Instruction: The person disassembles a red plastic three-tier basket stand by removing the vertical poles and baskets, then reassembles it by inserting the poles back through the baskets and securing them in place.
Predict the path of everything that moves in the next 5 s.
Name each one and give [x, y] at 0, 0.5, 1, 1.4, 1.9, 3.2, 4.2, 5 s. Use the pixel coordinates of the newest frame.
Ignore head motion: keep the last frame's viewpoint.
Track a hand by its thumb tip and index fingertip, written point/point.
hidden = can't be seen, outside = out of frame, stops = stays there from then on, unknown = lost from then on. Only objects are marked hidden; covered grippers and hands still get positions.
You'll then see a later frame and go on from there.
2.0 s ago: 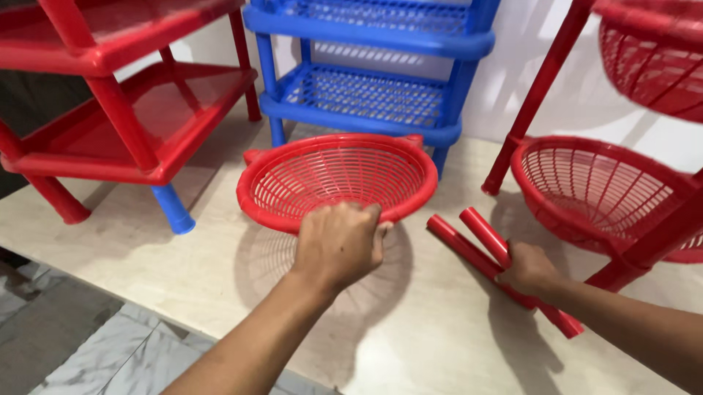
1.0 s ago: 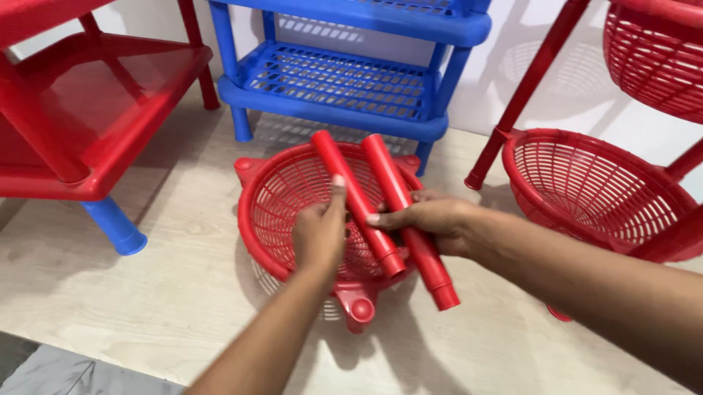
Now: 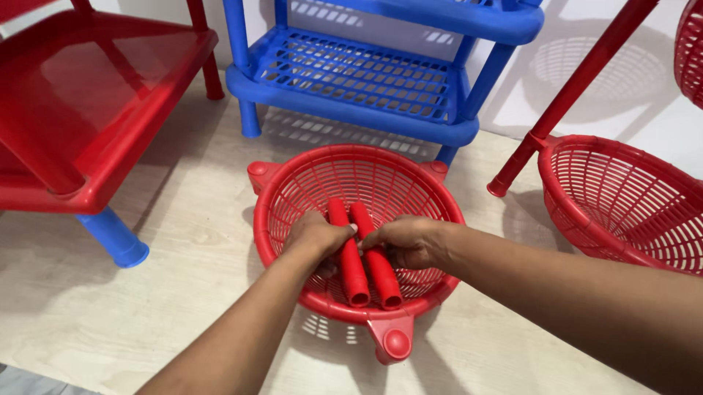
pair of short red tubes: [362, 255] [408, 269] stops
red tiered basket stand: [632, 165] [632, 165] [632, 165] [636, 121] [614, 109] [655, 107] [671, 107] [656, 106]
left hand: [354, 228]/[338, 243] [477, 61]/[466, 72] unknown
right hand: [361, 242]/[360, 241] [543, 17]/[537, 35] outside outside outside unknown

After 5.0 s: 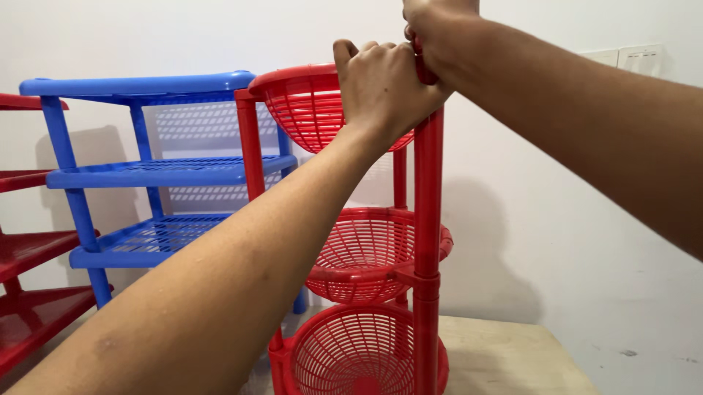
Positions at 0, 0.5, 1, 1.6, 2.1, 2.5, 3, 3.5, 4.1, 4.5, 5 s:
short red tube: [423, 55] [382, 74] [319, 102] outside outside outside outside outside stops
red tiered basket stand: [362, 291] [373, 293] [388, 307] [388, 307] [388, 307] [388, 307] [388, 307] [393, 300] [381, 299] stops
round red basket with poles: [330, 108] [349, 110] [361, 124] hidden hidden hidden hidden [361, 128] [359, 124] [363, 120] [363, 119]
long red pole: [252, 154] [264, 144] [268, 178] [273, 215] [273, 215] [273, 215] [273, 215] [271, 167] [267, 165] [272, 161] [271, 158]
left hand: [447, 75]/[409, 96] [453, 78]/[404, 90] [271, 111]/[279, 103] [219, 370]/[223, 390] outside outside [253, 243]/[261, 238] [398, 182]/[396, 175] [456, 262]/[385, 250] [442, 248]/[409, 243] [435, 251]/[406, 243]

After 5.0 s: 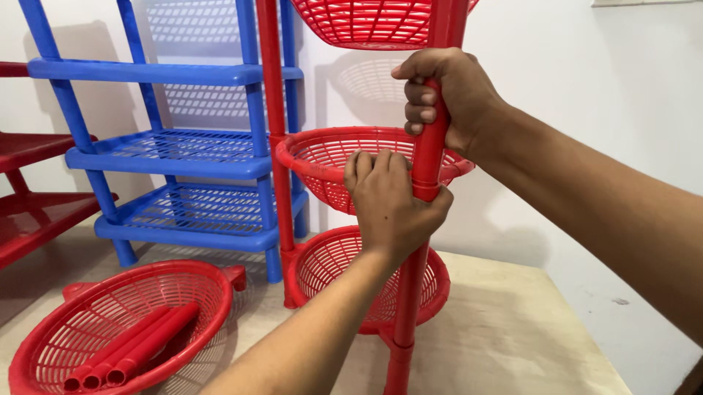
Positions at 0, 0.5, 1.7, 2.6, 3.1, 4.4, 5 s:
red tiered basket stand: [373, 230] [418, 237] [426, 227] [413, 230] [405, 226] [369, 226] [369, 229]
round red basket with poles: [379, 20] [447, 27] outside [434, 2] outside outside outside
long red pole: [270, 64] [354, 72] [355, 61] [347, 67] hidden [408, 79] [448, 56]
left hand: [438, 187]/[409, 175] [429, 196]/[404, 179] [409, 176]/[403, 178] [406, 172]/[401, 172] [380, 150]/[374, 181] [342, 167]/[286, 150] [419, 195]/[355, 134]
right hand: [405, 71]/[415, 76] [369, 70]/[380, 81] [357, 101]/[369, 97] [345, 86]/[360, 84] [469, 54]/[492, 60] [461, 45]/[466, 98] [385, 72]/[395, 98]

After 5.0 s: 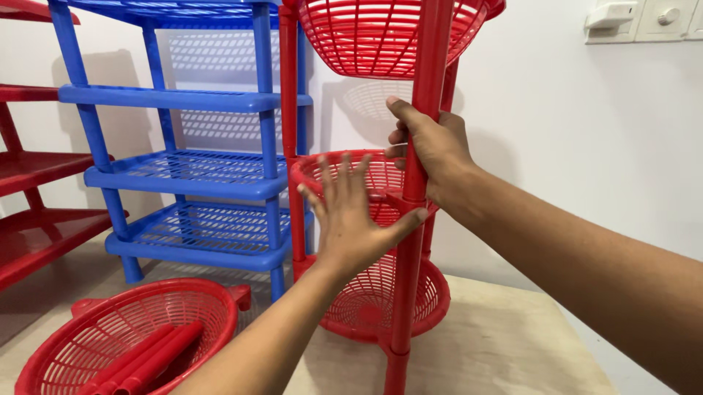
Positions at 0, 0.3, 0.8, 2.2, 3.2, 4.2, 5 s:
red tiered basket stand: [373, 247] [371, 244] [373, 242] [365, 241] [389, 236] [365, 253] [341, 247]
round red basket with poles: [390, 33] [386, 39] [392, 43] [382, 38] [413, 18] [377, 22] [345, 23]
long red pole: [449, 86] [449, 88] [454, 87] [439, 97] [481, 89] [499, 84] [446, 81]
left hand: [422, 214]/[362, 155] [439, 202]/[410, 184] [436, 203]/[413, 196] [413, 216]/[393, 206] [423, 197]/[352, 179] [259, 180]/[256, 186] [454, 210]/[409, 202]
right hand: [391, 100]/[400, 123] [393, 100]/[406, 126] [396, 119]/[413, 125] [367, 118]/[395, 135] [372, 98]/[374, 117] [466, 108]/[468, 122] [409, 95]/[422, 116]

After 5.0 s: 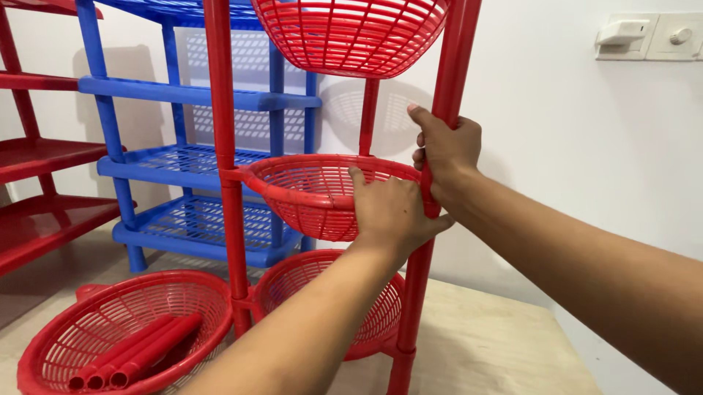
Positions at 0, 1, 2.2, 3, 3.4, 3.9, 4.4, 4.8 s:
red tiered basket stand: [335, 252] [337, 254] [379, 251] [415, 250] stops
round red basket with poles: [351, 33] [321, 38] outside [265, 44] [252, 193] [251, 345] outside outside
long red pole: [449, 93] [446, 101] [467, 70] [506, 71] [405, 133] [375, 327] [350, 361] [314, 335]
left hand: [452, 222]/[408, 211] [435, 220]/[396, 221] [369, 184]/[332, 186] [329, 294]/[338, 297] [84, 292]/[100, 299] [193, 245]/[207, 247] [224, 246]/[230, 266] [227, 287]/[254, 303]
right hand: [412, 105]/[424, 127] [414, 110]/[436, 130] [435, 47]/[454, 89] [458, 84]/[494, 113] [389, 167]/[415, 170] [376, 291]/[395, 283] outside/[355, 355] [289, 375]/[310, 340]

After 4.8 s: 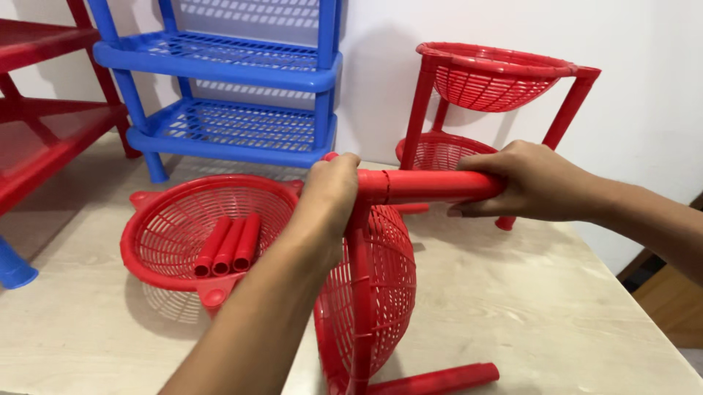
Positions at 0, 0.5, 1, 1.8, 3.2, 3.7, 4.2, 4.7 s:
round red basket with poles: [365, 285] [360, 283] [355, 254] [356, 248] [357, 247] [355, 250] [354, 241] [348, 236]
long red pole: [461, 185] [484, 187] [489, 188] [499, 194] [488, 176] [475, 175] [484, 190] [480, 265]
left hand: [353, 155]/[367, 173] [383, 139]/[382, 174] [375, 119]/[375, 138] [383, 117]/[381, 137] [371, 118]/[374, 137] [368, 117]/[371, 135] [367, 115]/[364, 147] [358, 106]/[352, 149]
right hand: [448, 219]/[447, 194] [439, 213]/[465, 213] [426, 198]/[436, 196] [433, 150]/[441, 195] [420, 173]/[435, 181] [432, 155]/[433, 161] [425, 164]/[446, 193] [460, 262]/[458, 247]

